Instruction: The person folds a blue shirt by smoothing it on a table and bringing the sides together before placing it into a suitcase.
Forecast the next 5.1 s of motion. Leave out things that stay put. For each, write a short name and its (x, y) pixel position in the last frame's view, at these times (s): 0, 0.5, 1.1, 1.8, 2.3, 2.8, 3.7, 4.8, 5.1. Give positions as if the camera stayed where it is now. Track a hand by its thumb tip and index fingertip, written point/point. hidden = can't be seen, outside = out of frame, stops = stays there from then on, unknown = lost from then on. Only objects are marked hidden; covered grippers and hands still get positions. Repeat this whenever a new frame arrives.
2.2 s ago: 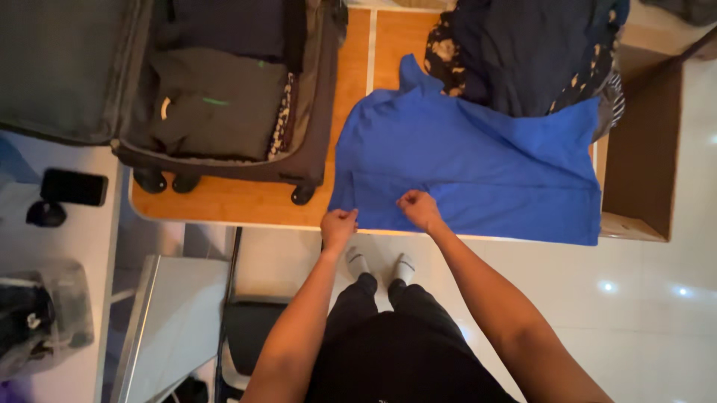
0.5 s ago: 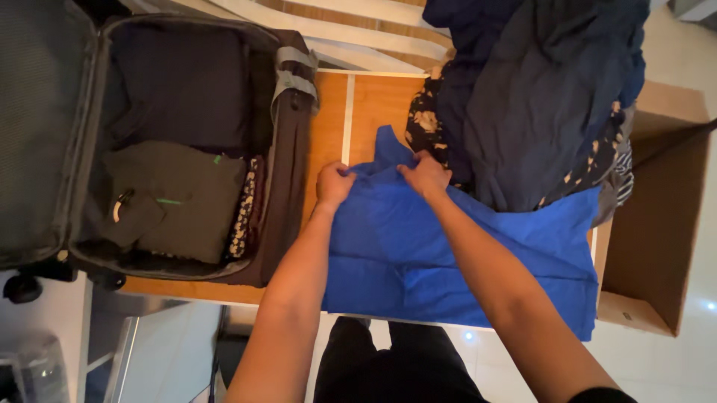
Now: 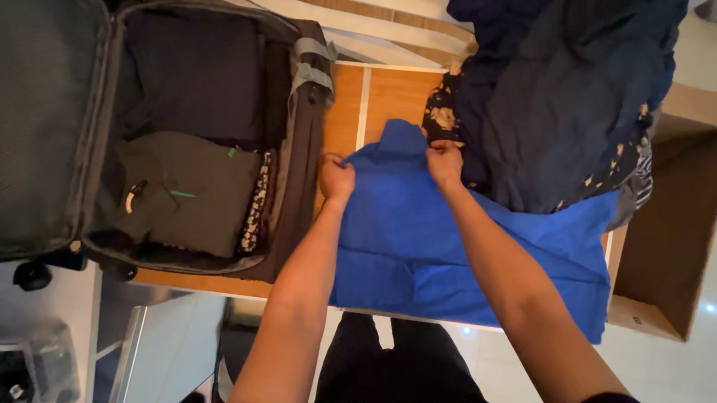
blue T-shirt: (465, 246) (463, 247) (462, 243) (465, 249) (465, 249) (465, 249) (476, 257) (473, 251) (469, 251)
left hand: (346, 163)/(340, 160) (360, 139)/(356, 142) (339, 162)/(341, 156) (400, 199)/(398, 199) (424, 205)/(421, 202) (482, 209)/(478, 197) (496, 216)/(495, 207) (549, 228)/(542, 224) (528, 231)/(529, 225)
right hand: (431, 148)/(435, 145) (416, 142)/(417, 142) (426, 150)/(435, 139) (469, 203)/(473, 197) (517, 220)/(522, 214) (578, 227)/(586, 218) (642, 223)/(652, 215) (638, 242)/(644, 239) (654, 251)/(661, 249)

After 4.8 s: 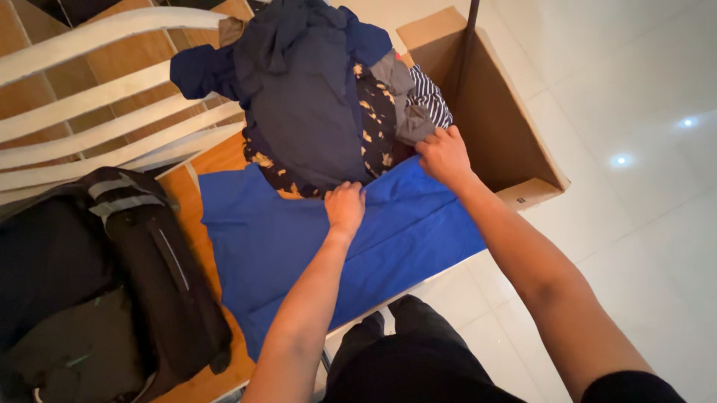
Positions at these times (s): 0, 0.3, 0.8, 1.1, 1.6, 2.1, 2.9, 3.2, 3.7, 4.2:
left hand: (364, 191)/(359, 192) (357, 203)/(353, 198) (367, 239)/(368, 232) (367, 245)/(369, 239) (398, 220)/(395, 207) (395, 196)/(390, 184) (409, 230)/(408, 220) (406, 224)/(406, 221) (412, 211)/(410, 209) (400, 225)/(404, 220)
right hand: (423, 158)/(424, 154) (430, 159)/(429, 155) (447, 217)/(444, 212) (440, 241)/(444, 223) (436, 193)/(454, 186) (446, 173)/(447, 179) (441, 216)/(450, 196) (450, 218)/(460, 193) (450, 205)/(450, 200) (463, 201)/(459, 200)

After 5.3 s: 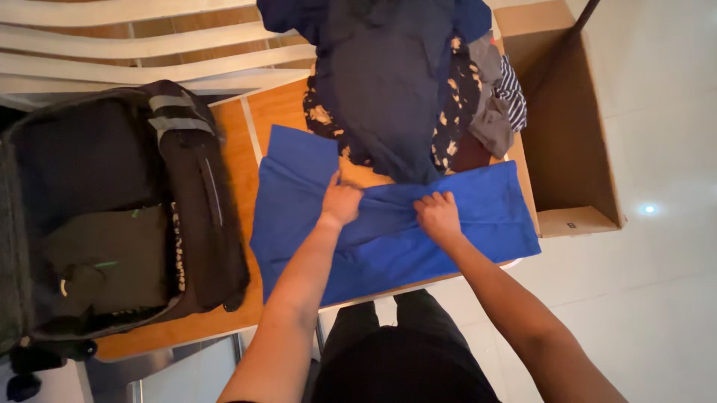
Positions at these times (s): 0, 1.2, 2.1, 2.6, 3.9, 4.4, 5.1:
left hand: (352, 203)/(358, 200) (320, 229)/(323, 232) (297, 244)/(291, 242) (267, 251)/(256, 248) (278, 289)/(277, 291) (296, 310)/(294, 318) (285, 263)/(283, 270)
right hand: (421, 211)/(420, 211) (416, 212)/(414, 211) (386, 236)/(387, 221) (323, 259)/(310, 251) (333, 277)/(328, 268) (345, 284)/(344, 279) (327, 275)/(325, 267)

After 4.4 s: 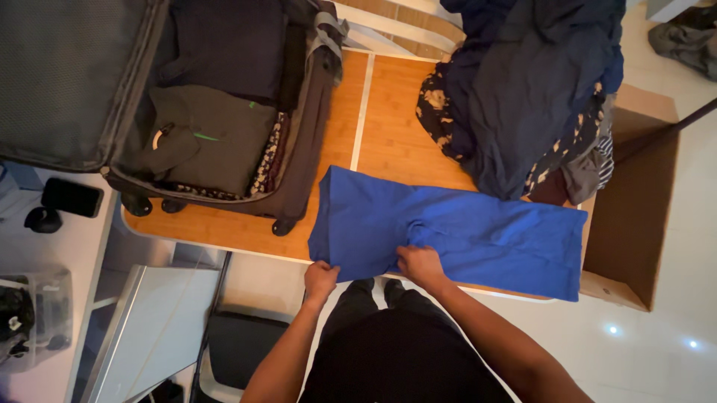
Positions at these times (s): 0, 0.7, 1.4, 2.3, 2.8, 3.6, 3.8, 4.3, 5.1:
blue T-shirt: (448, 234) (454, 234) (455, 234) (453, 230) (450, 236) (450, 239) (450, 239) (447, 225) (459, 225)
left hand: (338, 266)/(333, 272) (348, 219)/(342, 225) (350, 197)/(343, 200) (340, 221)/(335, 203) (334, 219)/(336, 219) (430, 234)/(429, 230) (456, 234)/(454, 229) (519, 230)/(514, 222) (555, 257)/(551, 254)
right hand: (402, 260)/(402, 255) (390, 245)/(391, 237) (406, 197)/(408, 188) (405, 221)/(399, 209) (404, 235)/(399, 223) (486, 267)/(489, 266) (507, 272)/(510, 272) (542, 271)/(555, 275) (563, 269)/(571, 267)

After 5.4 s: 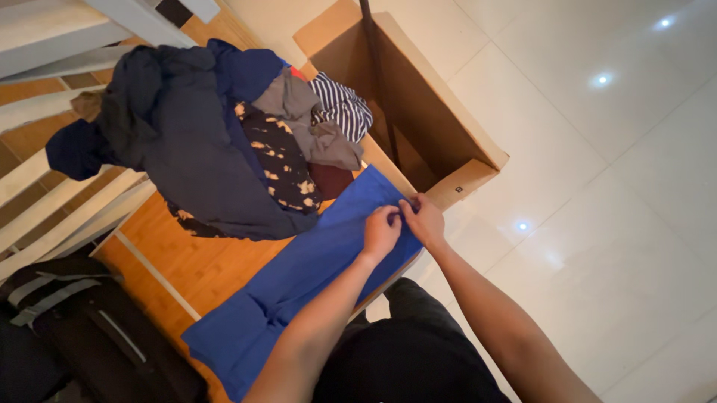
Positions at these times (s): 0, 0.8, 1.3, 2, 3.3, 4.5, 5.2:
blue T-shirt: (308, 274) (314, 278) (302, 292) (291, 309) (286, 313) (270, 320) (295, 296)
left hand: (398, 216)/(397, 211) (367, 211)/(371, 209) (346, 207)/(360, 212) (322, 232)/(323, 230) (270, 283)/(266, 282) (308, 266)/(303, 261) (347, 248)/(336, 240)
right hand: (402, 202)/(412, 198) (393, 207)/(406, 200) (365, 232)/(361, 211) (340, 279)/(342, 269) (294, 331)/(295, 325) (343, 294)/(354, 278) (369, 261)/(371, 253)

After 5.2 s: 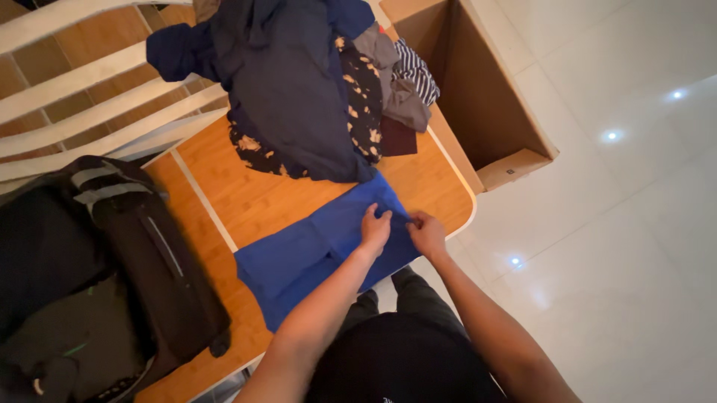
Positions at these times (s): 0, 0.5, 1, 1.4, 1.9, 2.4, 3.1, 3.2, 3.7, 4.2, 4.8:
blue T-shirt: (328, 249) (347, 242) (326, 258) (321, 260) (305, 272) (306, 274) (302, 266) (300, 266) (296, 267) (245, 252) (290, 267)
left hand: (389, 211)/(376, 204) (410, 194)/(393, 195) (358, 211)/(360, 211) (318, 229)/(325, 225) (282, 261)/(286, 251) (276, 270)/(277, 262) (254, 259)/(244, 261) (260, 263)/(251, 264) (269, 253)/(282, 252) (211, 277)/(233, 255) (264, 287)/(262, 287)
right hand: (408, 226)/(411, 220) (420, 222)/(421, 214) (357, 264)/(357, 259) (341, 291)/(336, 274) (307, 325)/(294, 310) (303, 346)/(289, 325) (309, 251)/(306, 232) (314, 248)/(316, 225) (302, 255)/(304, 246) (262, 285)/(238, 286) (306, 246)/(307, 225)

